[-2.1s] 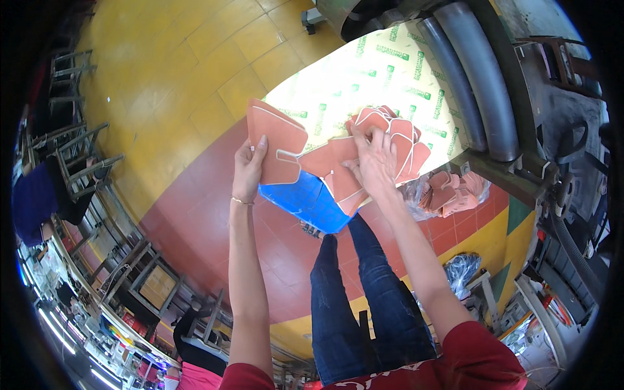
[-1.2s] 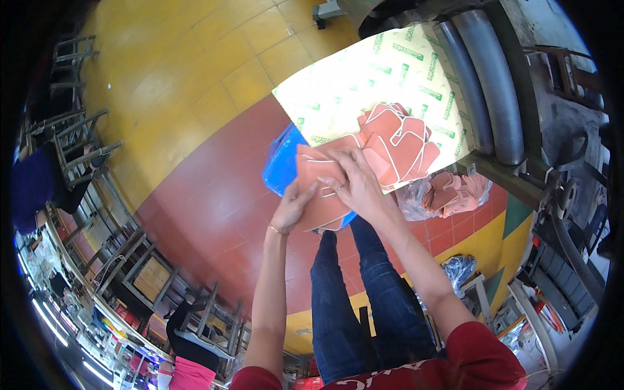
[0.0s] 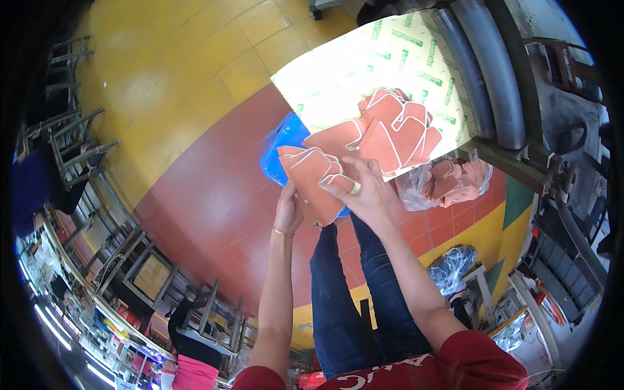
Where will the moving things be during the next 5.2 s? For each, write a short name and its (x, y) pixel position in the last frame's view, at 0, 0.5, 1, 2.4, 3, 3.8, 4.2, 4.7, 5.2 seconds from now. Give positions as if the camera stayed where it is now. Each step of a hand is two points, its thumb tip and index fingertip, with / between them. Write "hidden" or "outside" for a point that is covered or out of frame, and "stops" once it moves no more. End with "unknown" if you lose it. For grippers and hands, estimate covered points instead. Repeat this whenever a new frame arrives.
stack of salmon notched cutouts: (307, 175) (308, 176) (319, 190) (315, 195) (319, 196) (329, 202) (304, 191) (320, 189) (288, 163)
salmon notched cutout with seam: (322, 189) (324, 187) (309, 203) (319, 203) (321, 206) (330, 212) (335, 133) (328, 81) (328, 81)
salmon notched cutout: (378, 148) (378, 148) (378, 148) (378, 148) (378, 148) (378, 148) (378, 148) (372, 157) (350, 202)
left hand: (293, 178)/(304, 167) (292, 177)/(306, 165) (299, 192)/(309, 182) (285, 192)/(310, 180) (306, 195)/(318, 188) (314, 191)/(329, 191) (281, 187)/(303, 176) (318, 184)/(323, 177) (278, 157)/(305, 153)
right hand: (327, 189)/(345, 162) (356, 192)/(374, 174) (336, 243)/(328, 227) (351, 207)/(353, 198) (347, 199)/(363, 184) (342, 206)/(340, 186) (355, 109)/(355, 97) (381, 164)/(397, 154) (366, 188)/(360, 176)

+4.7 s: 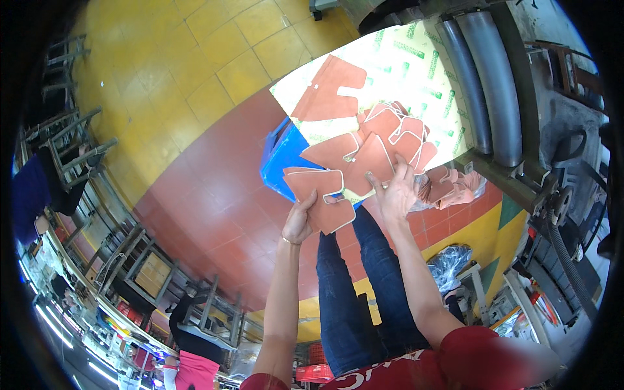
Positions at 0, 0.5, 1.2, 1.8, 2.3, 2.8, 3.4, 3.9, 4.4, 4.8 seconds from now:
stack of salmon notched cutouts: (318, 197) (287, 174) (323, 197) (293, 203) (270, 197) (301, 199) (277, 205) (279, 209) (297, 188) (300, 175)
salmon notched cutout: (370, 167) (346, 213) (324, 236) hidden hidden hidden hidden hidden hidden hidden
salmon notched cutout: (330, 152) (330, 152) (330, 152) (331, 155) (316, 182) (307, 196) hidden hidden hidden hidden
salmon notched cutout with seam: hidden hidden hidden hidden (359, 162) (359, 162) (375, 164) (336, 89) stops
left hand: (316, 193)/(321, 185) (277, 169)/(304, 163) (270, 203)/(320, 187) (301, 204)/(305, 199) (268, 195)/(276, 188) (307, 205)/(312, 195) (285, 207)/(289, 206) (287, 210)/(291, 209) (305, 191)/(312, 196) (295, 175)/(309, 161)
right hand: (378, 174)/(394, 164) (362, 202)/(356, 190) (338, 240)/(331, 227) (346, 161)/(361, 136) (330, 184)/(335, 179) (335, 190)/(344, 180) (380, 179)/(387, 168) (303, 138)/(322, 109) (394, 156)/(423, 145) (396, 158)/(420, 136)

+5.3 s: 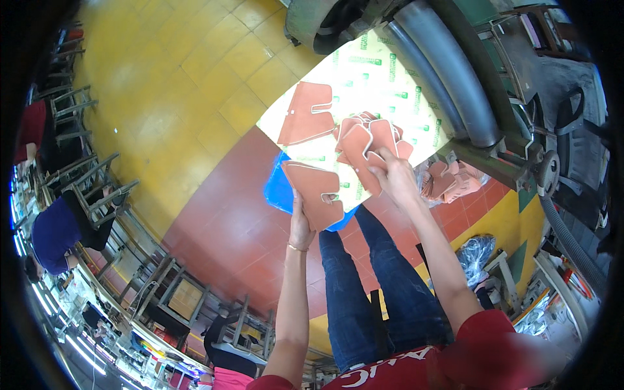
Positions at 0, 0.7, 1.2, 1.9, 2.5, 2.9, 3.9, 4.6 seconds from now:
stack of salmon notched cutouts: (314, 194) (314, 201) (298, 206) (318, 189) (291, 195) (299, 195) (288, 195) (303, 201)
salmon notched cutout: (364, 158) (315, 199) hidden hidden hidden hidden hidden hidden
salmon notched cutout with seam: (384, 138) (384, 138) (372, 145) (357, 170) (316, 125) (312, 116) stops
salmon notched cutout: hidden hidden hidden (377, 139) (377, 139) (369, 146) (308, 188) hidden
left hand: (295, 192)/(313, 179) (290, 195)/(309, 184) (279, 206)/(301, 196) (298, 186)/(318, 174) (272, 198)/(290, 184) (281, 197)/(298, 186) (272, 199)/(290, 187) (308, 204)/(314, 201)
right hand: (373, 173)/(379, 158) (335, 208)/(338, 193) (328, 137)/(348, 123) (372, 172)/(382, 160) (331, 140)/(332, 132) (373, 153)/(395, 129) (325, 184)/(329, 178) (372, 149)/(377, 133)

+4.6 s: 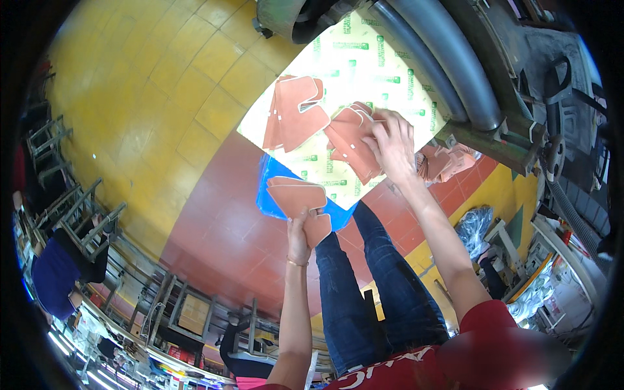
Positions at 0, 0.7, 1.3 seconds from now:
stack of salmon notched cutouts: (299, 206) (312, 203) (303, 203)
salmon notched cutout: (361, 144) (312, 196) hidden
salmon notched cutout: hidden (354, 139) (360, 164)
left hand: (305, 209)/(311, 204) (321, 213)/(319, 200) (285, 207)/(308, 195)
right hand: (367, 142)/(370, 124) (325, 181)/(331, 163) (368, 157)/(365, 146)

